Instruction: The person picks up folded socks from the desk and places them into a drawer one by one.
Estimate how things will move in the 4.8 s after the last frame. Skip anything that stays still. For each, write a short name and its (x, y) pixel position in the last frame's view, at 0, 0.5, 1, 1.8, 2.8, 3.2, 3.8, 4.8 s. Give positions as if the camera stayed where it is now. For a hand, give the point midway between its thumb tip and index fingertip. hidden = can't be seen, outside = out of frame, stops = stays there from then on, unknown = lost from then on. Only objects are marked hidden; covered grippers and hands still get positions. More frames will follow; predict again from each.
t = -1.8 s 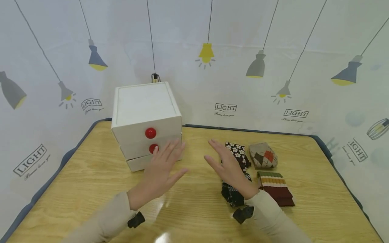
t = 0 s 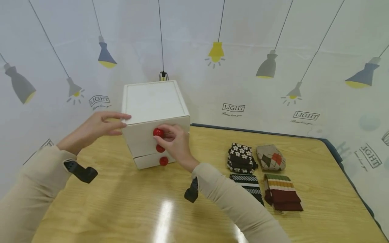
white drawer with red knob: (157, 132) (160, 150) (164, 170) (164, 174) stops
maroon socks with green and yellow stripes: (282, 192) (282, 192) (282, 192) (282, 192) (282, 192) (282, 194) (284, 199) (267, 159)
right hand: (159, 133) (162, 153) (167, 174) (239, 168) (280, 177) (280, 179) (281, 181) (268, 140)

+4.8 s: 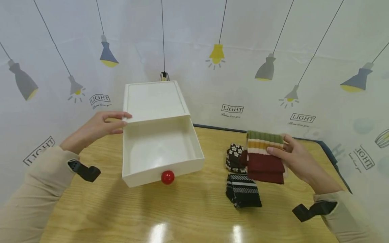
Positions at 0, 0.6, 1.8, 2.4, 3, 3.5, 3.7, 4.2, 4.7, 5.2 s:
maroon socks with green and yellow stripes: (266, 157) (179, 135) (143, 150) stops
right hand: (266, 140) (190, 121) (154, 136) (167, 129) (242, 135) (256, 172) (253, 177) (248, 179) (249, 181) (247, 185)

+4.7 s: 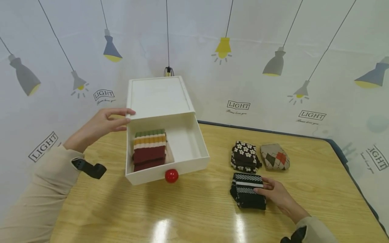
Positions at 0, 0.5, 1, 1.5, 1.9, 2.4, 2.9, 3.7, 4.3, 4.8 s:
black socks with white stripes: (249, 190) (250, 194) (250, 195) (253, 176) (241, 145) (199, 125) (183, 134) (180, 142) stops
right hand: (254, 180) (253, 184) (255, 182) (258, 161) (247, 131) (206, 108) (189, 118) (183, 129) (183, 120) (200, 114)

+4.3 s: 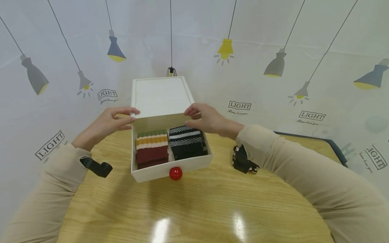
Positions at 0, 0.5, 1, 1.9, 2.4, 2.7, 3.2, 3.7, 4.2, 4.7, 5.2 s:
white drawer with red knob: (173, 168) (173, 168) (173, 168) (172, 168) (169, 149) (167, 135) (166, 124) stops
white drawer with red knob: hidden hidden hidden hidden hidden (164, 143) (164, 143) (164, 143) (166, 141) (168, 151) (172, 173)
right hand: (187, 120) (204, 113) (197, 167) (175, 173) (172, 151) (170, 135) (169, 126) (172, 139) (168, 141) (171, 152) (176, 176)

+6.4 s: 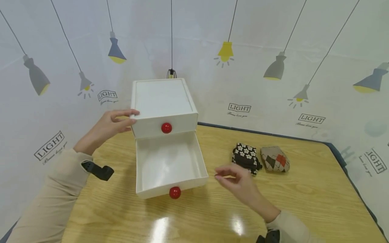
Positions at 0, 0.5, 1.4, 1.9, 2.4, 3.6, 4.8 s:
beige argyle socks: (275, 159) (275, 159) (274, 160) (274, 160) (276, 161) (261, 149) (178, 157)
right hand: (216, 173) (272, 148) (279, 155) (278, 156) (276, 158) (263, 145) (185, 149)

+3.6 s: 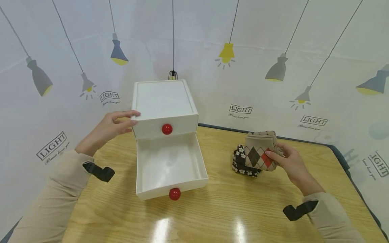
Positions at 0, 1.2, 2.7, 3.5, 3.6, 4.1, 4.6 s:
white drawer with red knob: (173, 189) (173, 189) (173, 189) (173, 189) (173, 189) (173, 189) (170, 170)
beige argyle socks: (261, 151) (179, 158) (166, 163) stops
right hand: (264, 147) (185, 150) (177, 151) (181, 194) (181, 196) (177, 193) (173, 171)

